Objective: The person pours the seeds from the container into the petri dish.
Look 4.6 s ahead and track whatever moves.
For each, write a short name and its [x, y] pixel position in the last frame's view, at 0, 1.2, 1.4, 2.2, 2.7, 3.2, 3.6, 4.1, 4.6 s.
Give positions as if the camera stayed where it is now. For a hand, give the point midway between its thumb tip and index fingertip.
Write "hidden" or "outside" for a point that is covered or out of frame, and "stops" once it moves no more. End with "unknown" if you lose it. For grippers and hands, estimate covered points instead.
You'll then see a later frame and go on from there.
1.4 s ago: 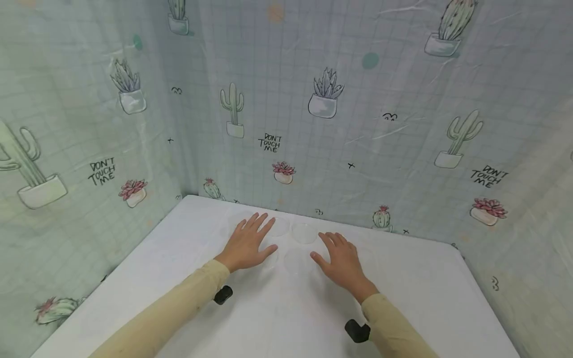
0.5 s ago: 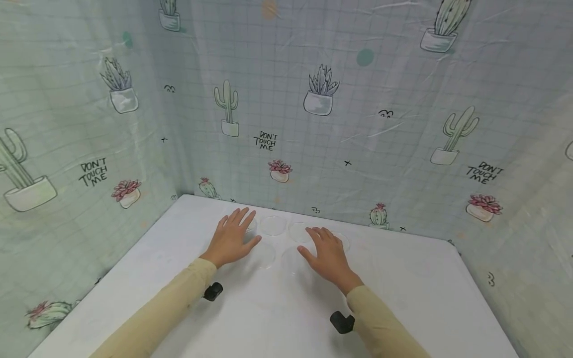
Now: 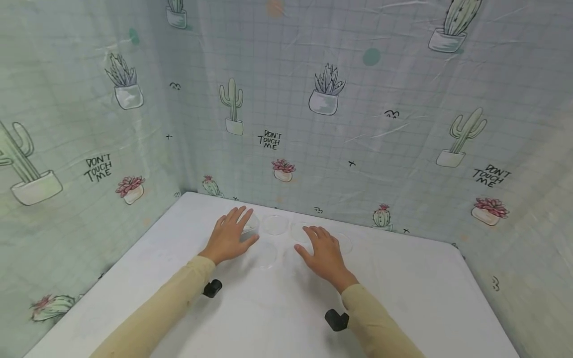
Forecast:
left hand: [252, 224] [242, 223] [242, 223] [235, 223] [234, 224] [235, 225] [235, 224] [236, 222] [237, 219]
right hand: [298, 237] [290, 234] [288, 233] [286, 230] [283, 229] [284, 228] [283, 227] stops

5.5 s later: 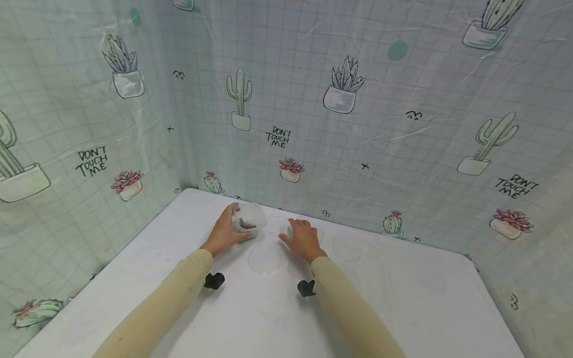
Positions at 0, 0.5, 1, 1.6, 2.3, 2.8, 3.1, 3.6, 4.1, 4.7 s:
clear plastic seed container: [250, 220] [252, 219] [252, 217] [252, 217] [256, 217] [259, 215] stops
left hand: [241, 218] [243, 217] [244, 216] [243, 216] [248, 215] [251, 214] [252, 215] stops

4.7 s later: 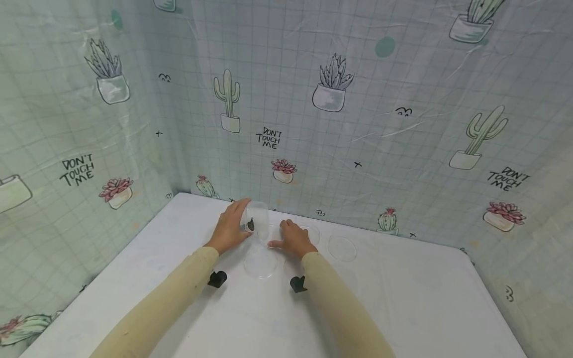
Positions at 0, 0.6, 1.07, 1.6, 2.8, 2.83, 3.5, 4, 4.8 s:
clear plastic seed container: [255, 219] [258, 219] [260, 219] [262, 219] [265, 218] stops

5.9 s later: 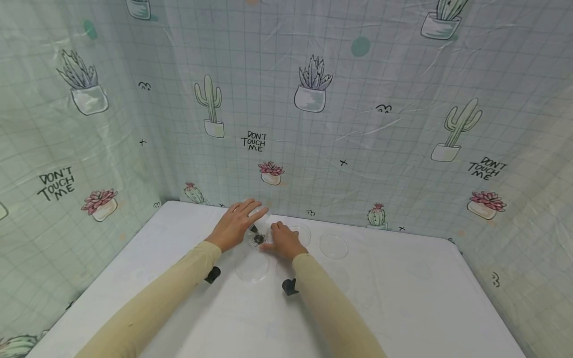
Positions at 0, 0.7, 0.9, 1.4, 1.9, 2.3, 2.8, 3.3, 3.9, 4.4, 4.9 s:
clear plastic seed container: [257, 222] [257, 222] [257, 222] [258, 221] [255, 218] [253, 217] [245, 217] [238, 219] [233, 223] [232, 224] [230, 227]
left hand: [254, 219] [255, 220] [255, 219] [256, 219] [249, 217] [246, 217] [236, 217] [231, 219] [225, 221] [223, 223] [221, 226]
right hand: [264, 239] [264, 239] [264, 239] [264, 239] [264, 239] [265, 236] [266, 236] [263, 236] [255, 248] [249, 258] [245, 267]

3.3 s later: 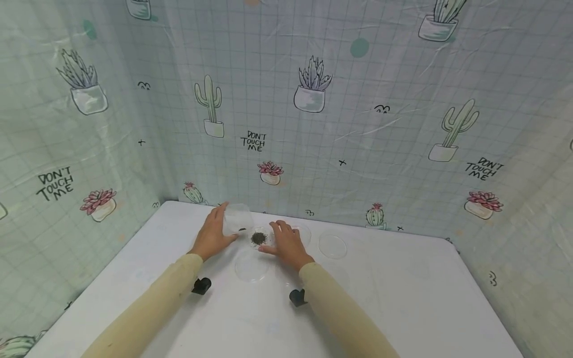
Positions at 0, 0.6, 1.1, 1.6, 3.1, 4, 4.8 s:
clear plastic seed container: [237, 219] [233, 223] [231, 224] [229, 227] [227, 232] stops
clear petri dish lid: [251, 266] [251, 266] [251, 266] [251, 266] [255, 258] [259, 244] [260, 238]
left hand: [230, 219] [225, 221] [222, 223] [221, 226] [218, 230] [223, 226] [225, 226]
right hand: [263, 236] [254, 248] [249, 258] [245, 266] [253, 258] [258, 244] [258, 238]

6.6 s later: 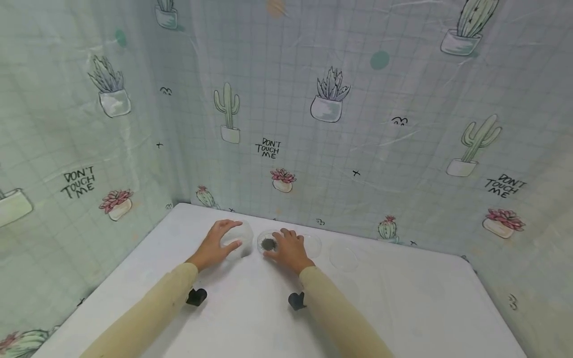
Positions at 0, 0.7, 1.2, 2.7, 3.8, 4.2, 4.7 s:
clear plastic seed container: [237, 240] [237, 238] [237, 238] [251, 228] [264, 221] [271, 220] [278, 220]
left hand: [239, 233] [236, 231] [228, 233] [244, 224] [256, 218] [264, 217] [271, 217]
right hand: [266, 245] [276, 244] [291, 240] [307, 244] [307, 249] stops

